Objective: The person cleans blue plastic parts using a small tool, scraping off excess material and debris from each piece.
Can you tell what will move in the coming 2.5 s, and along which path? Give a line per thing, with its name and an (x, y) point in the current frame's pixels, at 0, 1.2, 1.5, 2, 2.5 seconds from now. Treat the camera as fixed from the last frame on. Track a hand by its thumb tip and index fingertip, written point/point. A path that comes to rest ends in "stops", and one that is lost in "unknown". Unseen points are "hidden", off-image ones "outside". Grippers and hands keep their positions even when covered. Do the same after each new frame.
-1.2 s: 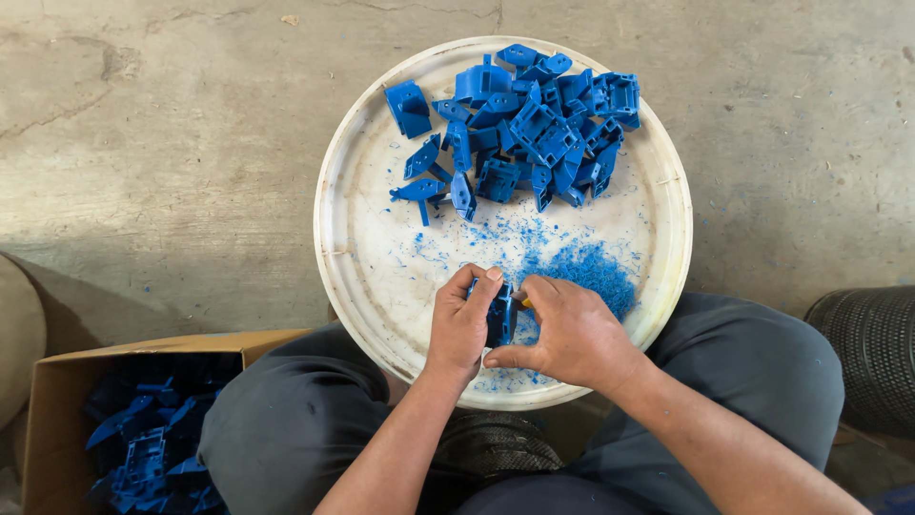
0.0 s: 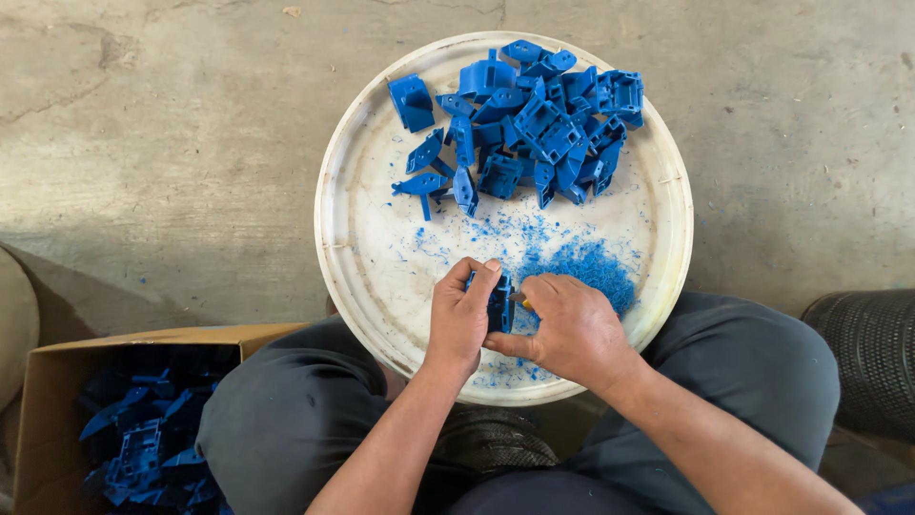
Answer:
left hand: (493, 265)/(493, 289) (491, 261)/(493, 285) (491, 261)/(492, 285) (482, 256)/(486, 278) (454, 259)/(464, 269)
right hand: (488, 347)/(531, 307) (486, 363)/(523, 301) (484, 357)/(529, 310) (483, 349)/(524, 320) (494, 329)/(533, 324)

